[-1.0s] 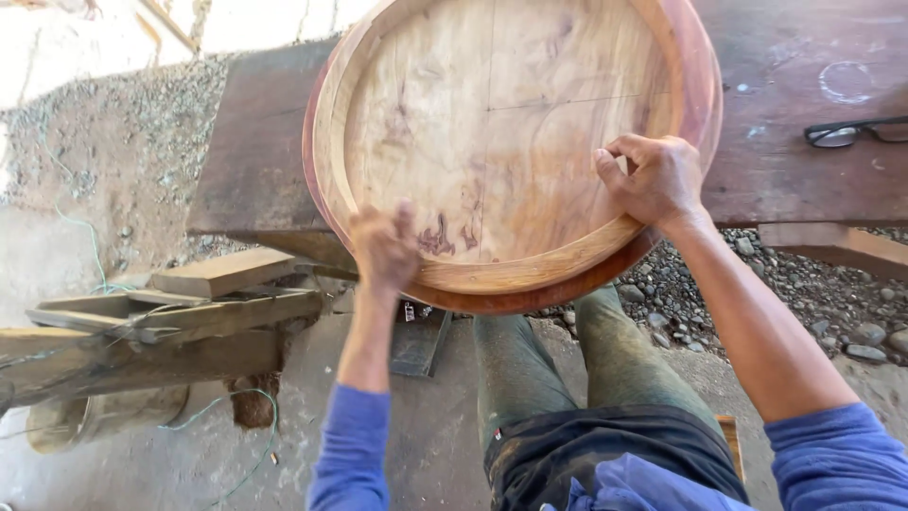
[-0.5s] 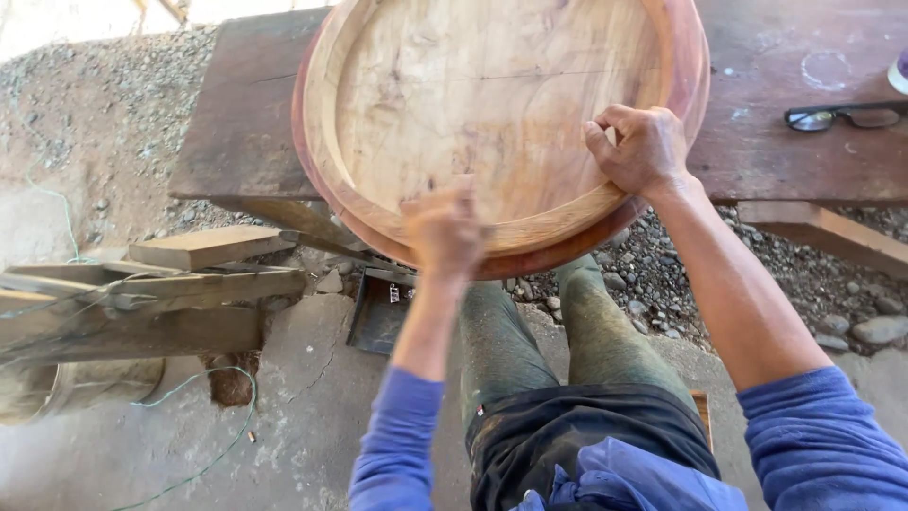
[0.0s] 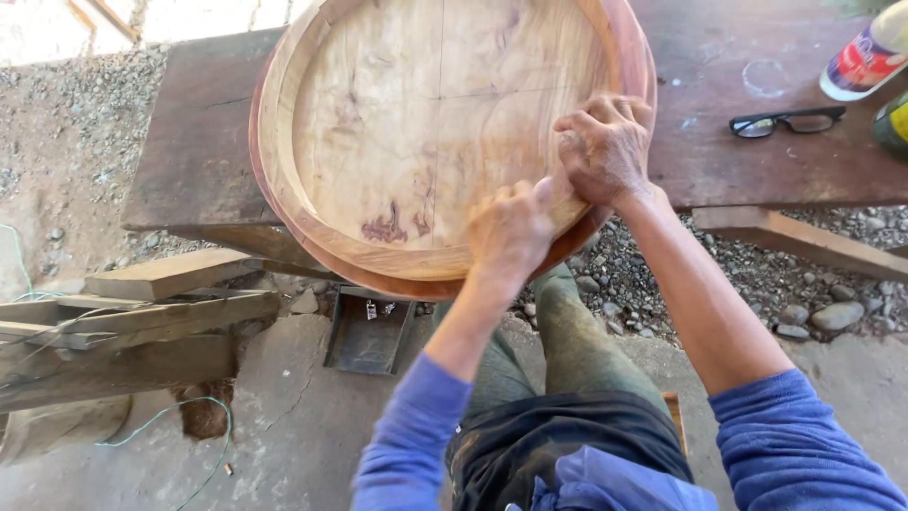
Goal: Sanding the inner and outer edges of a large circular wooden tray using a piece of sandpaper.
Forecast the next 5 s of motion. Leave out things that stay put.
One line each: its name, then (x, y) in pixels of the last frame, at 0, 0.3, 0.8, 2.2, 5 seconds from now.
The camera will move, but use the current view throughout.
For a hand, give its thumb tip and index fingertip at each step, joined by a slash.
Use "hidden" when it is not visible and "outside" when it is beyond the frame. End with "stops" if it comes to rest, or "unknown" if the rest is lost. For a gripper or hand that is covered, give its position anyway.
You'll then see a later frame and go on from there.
large round wooden tray: (451, 105) (448, 110) (453, 99) (450, 95) (492, 112)
small piece of sandpaper: (516, 203) (448, 225) (472, 212) (517, 181) (513, 230)
left hand: (535, 179)/(522, 212) (480, 191)/(470, 233) (508, 185)/(498, 201) (536, 162)/(526, 195) (521, 219)/(507, 239)
right hand: (569, 128)/(568, 124) (601, 111)/(589, 64) (619, 84)/(645, 5) (615, 82)/(633, 15) (613, 88)/(616, 53)

